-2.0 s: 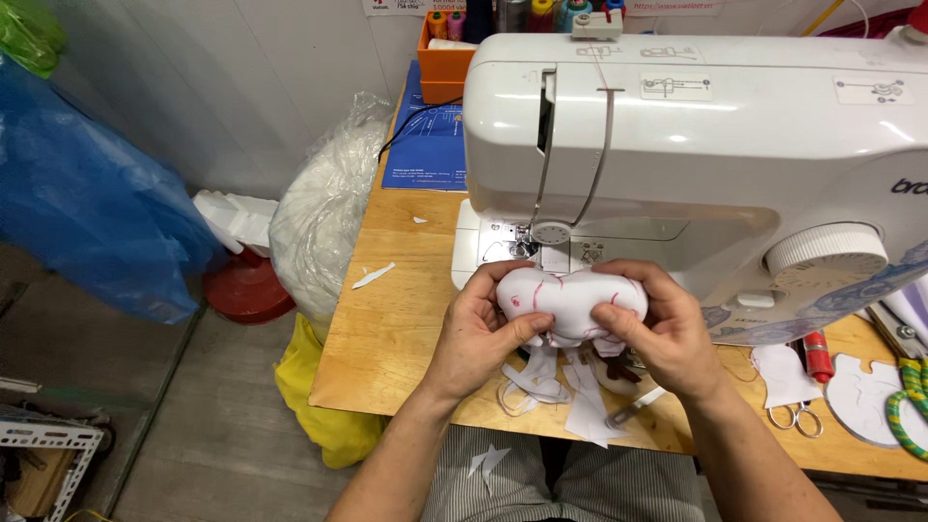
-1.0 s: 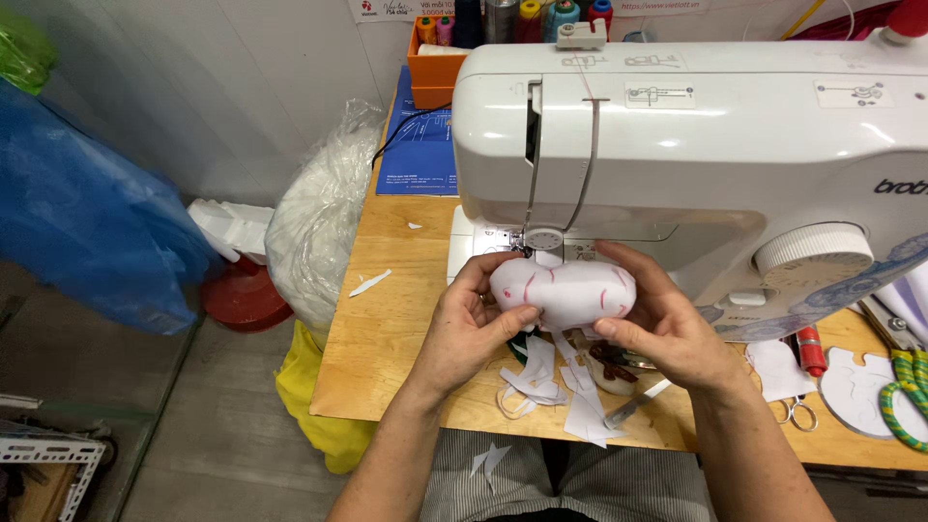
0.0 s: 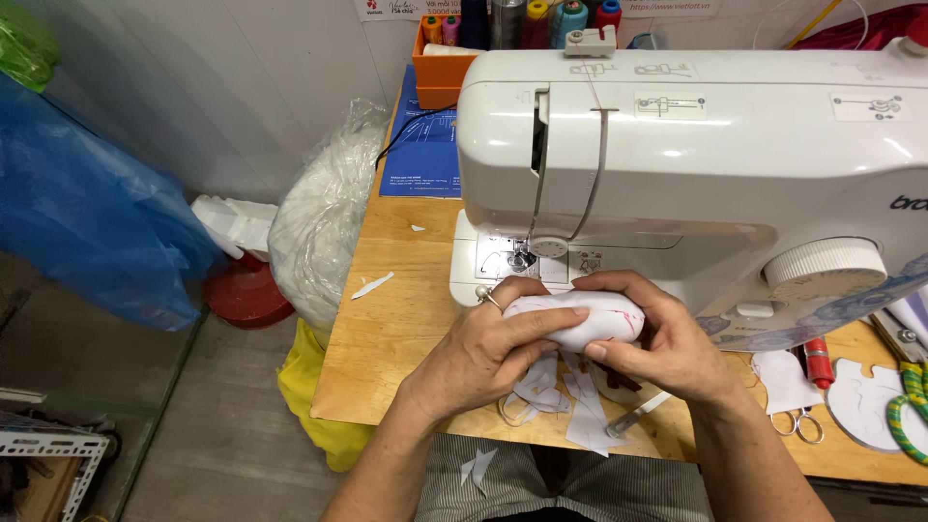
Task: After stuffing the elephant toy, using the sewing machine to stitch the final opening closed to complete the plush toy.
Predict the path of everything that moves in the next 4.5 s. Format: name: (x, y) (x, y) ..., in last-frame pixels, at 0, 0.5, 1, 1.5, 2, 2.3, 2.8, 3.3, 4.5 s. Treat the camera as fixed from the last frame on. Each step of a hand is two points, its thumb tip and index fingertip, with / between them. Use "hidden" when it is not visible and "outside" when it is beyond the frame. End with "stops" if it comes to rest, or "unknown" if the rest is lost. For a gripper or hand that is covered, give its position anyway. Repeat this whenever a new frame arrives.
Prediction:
white stuffed elephant toy: (576, 319) (568, 318) (569, 317) (567, 309) (571, 306) (568, 305) (568, 317) (568, 312) (550, 335)
left hand: (553, 346)/(582, 320) (542, 347)/(528, 288) (547, 354)/(533, 286) (533, 343)/(528, 262) (522, 347)/(531, 292) (531, 356)/(536, 295) (519, 340)/(536, 292) (522, 344)/(532, 281) (525, 328)/(516, 326)
right hand: (597, 350)/(590, 290) (596, 359)/(593, 293) (589, 366)/(587, 304) (597, 340)/(581, 293) (612, 311)/(585, 272) (623, 301)/(587, 266) (614, 308)/(582, 283) (615, 301)/(584, 280) (616, 362)/(632, 337)

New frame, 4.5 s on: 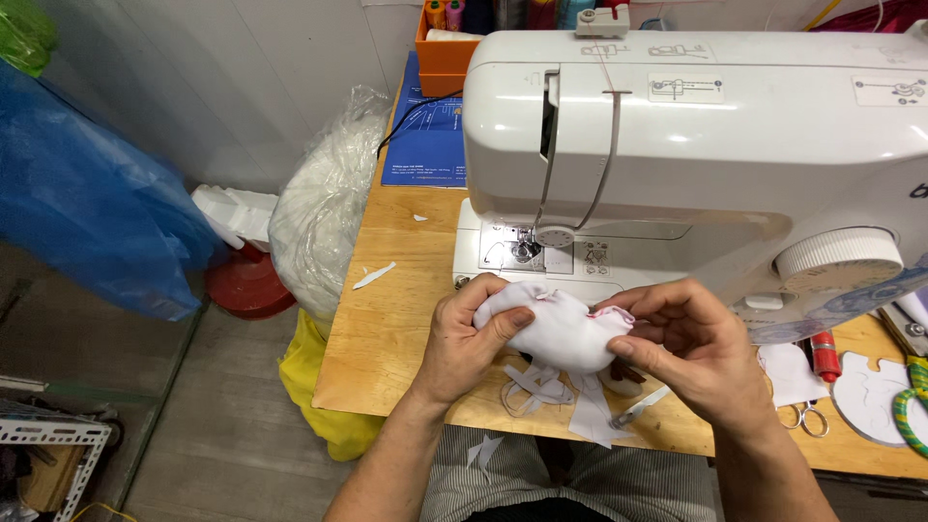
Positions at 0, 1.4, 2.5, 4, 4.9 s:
white stuffed elephant toy: (554, 326) (528, 307) (536, 303) (545, 317) (560, 333)
metal tweezers: (642, 405) (642, 405) hidden (618, 338) hidden
left hand: (529, 319)/(519, 318) (489, 297)/(485, 269) (491, 297)/(490, 268) (517, 318)/(510, 285) (563, 348)/(536, 310)
right hand: (621, 354)/(638, 329) (656, 365)/(650, 358) (670, 412)/(656, 397) (640, 354)/(625, 343) (628, 364)/(629, 367)

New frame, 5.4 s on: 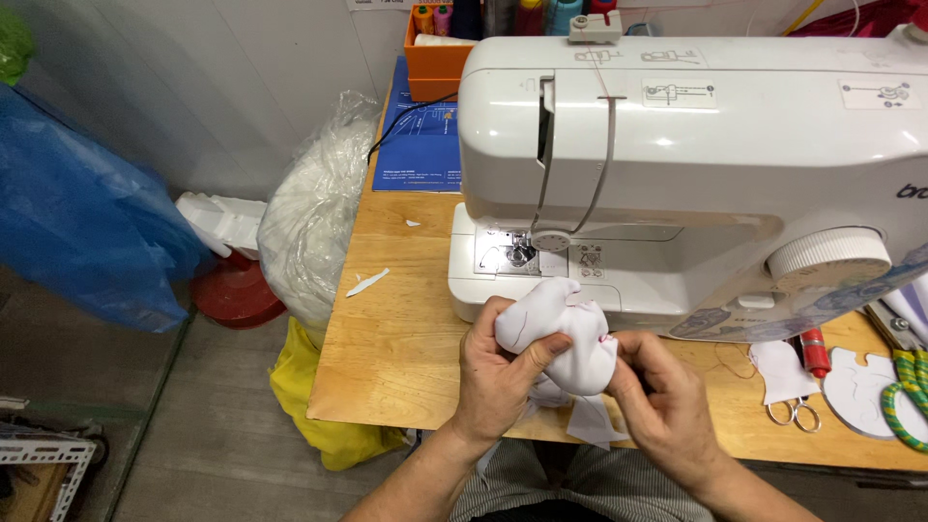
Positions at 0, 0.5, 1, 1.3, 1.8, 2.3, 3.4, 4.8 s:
white stuffed elephant toy: (561, 336) (565, 339) (564, 341) (569, 342) (564, 342) (570, 339) (578, 341) (593, 338)
left hand: (565, 345)/(535, 330) (563, 346)/(533, 339) (550, 346)/(542, 309) (540, 326)/(530, 338) (542, 326)/(541, 318) (545, 327)/(546, 329) (559, 333)/(553, 312) (566, 335)/(564, 323)
right hand: (611, 371)/(603, 367) (624, 373)/(624, 379) (618, 371)/(614, 370) (622, 365)/(617, 371) (607, 373)/(604, 378) (601, 366)/(604, 380) (607, 364)/(602, 371) (613, 360)/(600, 359)

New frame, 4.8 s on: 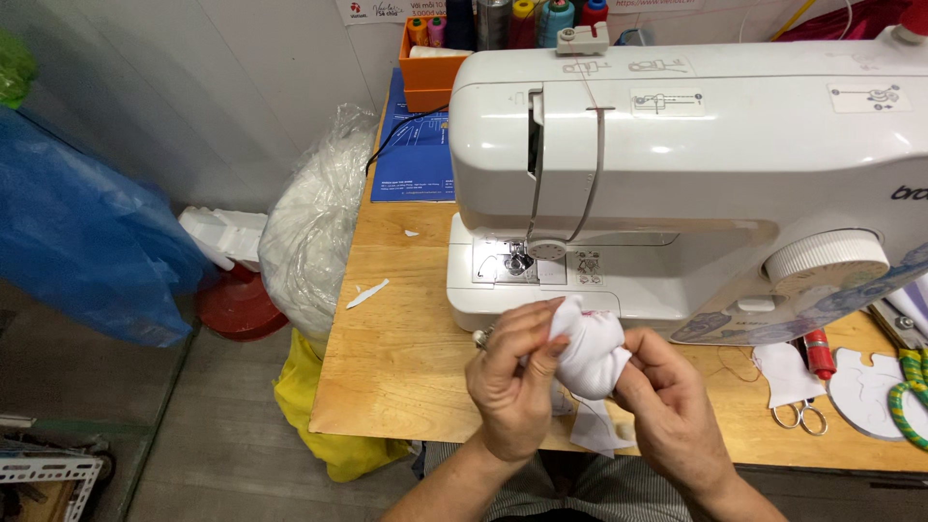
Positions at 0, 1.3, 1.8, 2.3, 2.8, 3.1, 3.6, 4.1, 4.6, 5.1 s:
white stuffed elephant toy: (587, 349) (586, 335) (590, 346) (587, 335) (583, 338) (588, 342) (593, 343) (596, 342) (596, 350) (599, 333)
left hand: (560, 347)/(558, 335) (569, 340)/(563, 298) (576, 353)/(566, 314) (565, 356)/(558, 326) (561, 324)/(567, 303) (561, 334)/(565, 312) (562, 352)/(568, 334) (564, 334)/(566, 331) (569, 343)/(568, 345) (551, 319)/(559, 296)
right hand: (610, 369)/(598, 368) (623, 358)/(618, 360) (645, 365)/(636, 362) (628, 350)/(624, 347) (635, 352)/(632, 355) (610, 367)/(607, 366) (612, 366)/(604, 364) (634, 359)/(630, 361) (609, 365)/(601, 368) (659, 358)/(651, 358)

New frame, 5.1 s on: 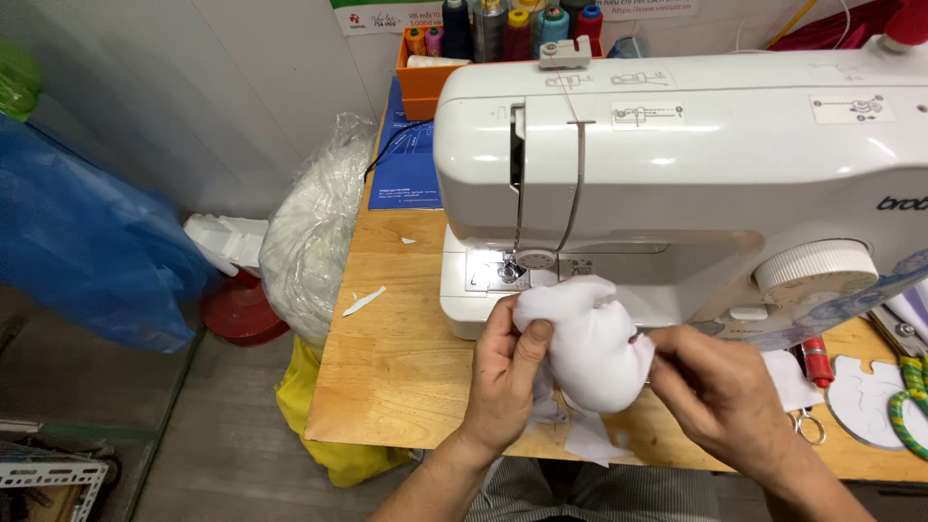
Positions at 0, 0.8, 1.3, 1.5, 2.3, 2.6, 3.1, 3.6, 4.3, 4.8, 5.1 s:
white stuffed elephant toy: (587, 342) (573, 349) (559, 339) (560, 336) (530, 335) (538, 350) (524, 359) (548, 378) (570, 332) (567, 342) (567, 355)
metal tweezers: hidden hidden hidden (636, 351) (613, 365) (602, 358) (602, 396) hidden hidden (640, 400) (640, 400)
left hand: (539, 328)/(549, 305) (572, 349)/(552, 310) (552, 353)/(542, 297) (585, 373)/(559, 302) (542, 353)/(524, 310) (563, 372)/(546, 322) (521, 358)/(520, 324) (546, 382)/(506, 325) (557, 388)/(520, 289) (554, 382)/(543, 304) (543, 369)/(554, 332)
right hand: (649, 366)/(642, 367) (628, 372)/(625, 368) (609, 364)/(601, 361) (642, 364)/(645, 369) (637, 380)/(637, 384) (638, 382)/(638, 388) (635, 411)/(622, 395) (617, 439)/(621, 418) (627, 350)/(625, 294) (607, 342)/(590, 296) (605, 339)/(582, 324)

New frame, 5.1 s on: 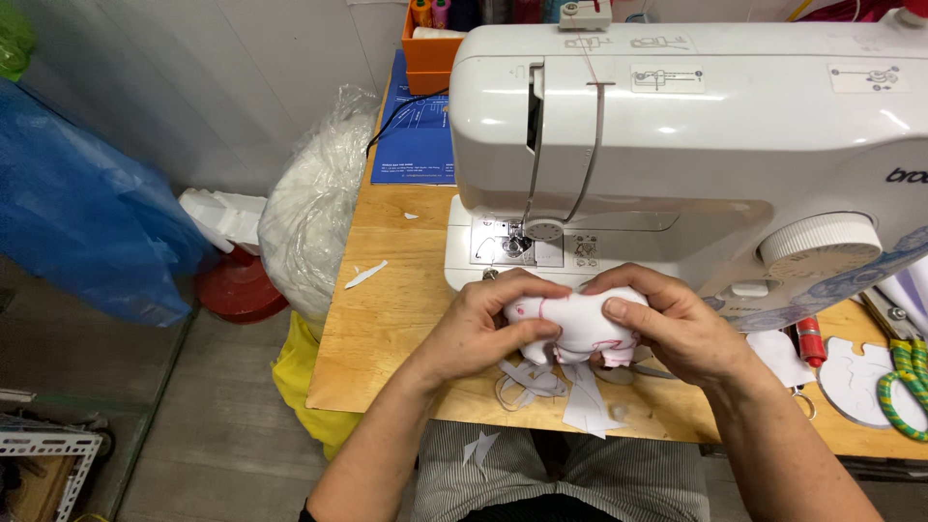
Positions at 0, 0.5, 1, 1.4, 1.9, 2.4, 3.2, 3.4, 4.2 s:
white stuffed elephant toy: (576, 323) (577, 312) (572, 293) (558, 304) (547, 318) (553, 320) (558, 318) (556, 314) (556, 297)
left hand: (552, 335)/(563, 300) (513, 289)/(536, 261) (549, 319)/(532, 253) (531, 349)/(518, 257) (527, 353)/(524, 272) (528, 357)/(534, 293) (539, 359)/(542, 271) (535, 353)/(543, 285) (537, 329)/(540, 270)
right hand: (613, 308)/(590, 294) (619, 324)/(593, 280) (612, 305)/(590, 263) (626, 292)/(574, 272) (600, 302)/(562, 290) (587, 339)/(558, 301) (601, 318)/(565, 289) (590, 315)/(562, 291) (594, 295)/(570, 264)

